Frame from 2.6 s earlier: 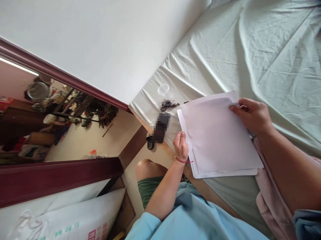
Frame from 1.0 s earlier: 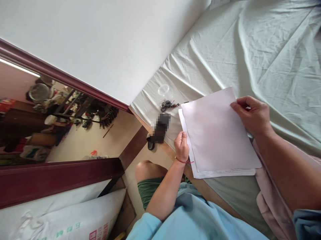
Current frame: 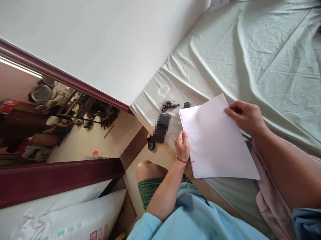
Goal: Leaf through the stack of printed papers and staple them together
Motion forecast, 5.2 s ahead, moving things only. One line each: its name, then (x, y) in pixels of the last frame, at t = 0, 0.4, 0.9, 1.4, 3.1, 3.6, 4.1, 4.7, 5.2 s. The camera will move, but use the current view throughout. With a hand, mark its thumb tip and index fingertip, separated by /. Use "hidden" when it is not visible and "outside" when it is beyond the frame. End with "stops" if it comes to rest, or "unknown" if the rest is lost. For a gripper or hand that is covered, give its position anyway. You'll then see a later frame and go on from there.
stack of printed papers: (216, 139) (216, 139) (219, 138) (217, 156) (216, 158) (215, 158) (216, 158) (207, 163) (213, 135)
left hand: (185, 131)/(188, 137) (185, 131)/(187, 138) (184, 131)/(184, 130) (190, 127)/(190, 134) unknown
right hand: (225, 111)/(227, 112) (226, 112)/(228, 108) (227, 111)/(225, 111) (222, 111)/(221, 111) (193, 123)/(193, 121) (195, 116)/(189, 115) (196, 123)/(184, 121) (219, 127)/(218, 121) (232, 117)/(229, 114)

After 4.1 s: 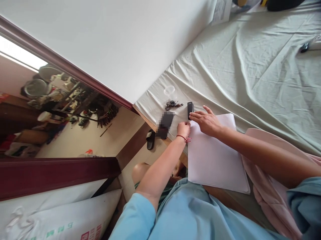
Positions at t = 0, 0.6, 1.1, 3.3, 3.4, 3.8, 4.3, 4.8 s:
stack of printed papers: (216, 153) (209, 155) (214, 131) hidden hidden (216, 142) stops
left hand: (191, 123)/(191, 127) (180, 128)/(180, 131) unknown
right hand: (199, 121)/(188, 119) (220, 123)/(219, 119) (231, 115)/(228, 113) (230, 124)/(225, 124) (227, 127)/(221, 127) (229, 118)/(228, 118) (229, 118)/(231, 114) (229, 120)/(232, 119)

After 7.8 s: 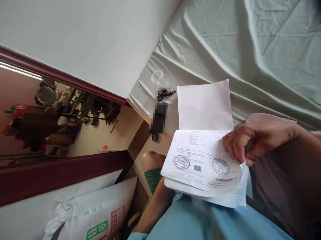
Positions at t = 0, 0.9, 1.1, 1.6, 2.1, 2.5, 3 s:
stack of printed papers: (205, 145) (208, 147) (207, 143) (210, 130) (211, 131) (210, 128) (209, 125)
right hand: (250, 168)/(244, 170) (258, 163)/(257, 168) (257, 157)/(254, 157) (235, 94)/(230, 96) (238, 91)/(239, 92) (226, 106)/(220, 106) (223, 110)/(218, 109)

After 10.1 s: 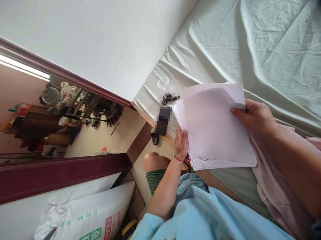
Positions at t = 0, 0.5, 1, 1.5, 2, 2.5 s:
stack of printed papers: (215, 131) (215, 154) (211, 133) (209, 139) (208, 137) (208, 134)
single printed sheet: (218, 123) (221, 112) (297, 105) (308, 110) (301, 151) (295, 141)
left hand: (185, 131)/(186, 126) (182, 130)/(174, 121) (183, 130)/(182, 127) (184, 132)/(185, 131) (184, 131)/(184, 126) (185, 130)/(179, 121)
right hand: (232, 110)/(230, 109) (240, 104)/(240, 103) (267, 90)/(268, 86) (270, 89)/(263, 89) (277, 98)/(267, 108) (272, 96)/(271, 109)

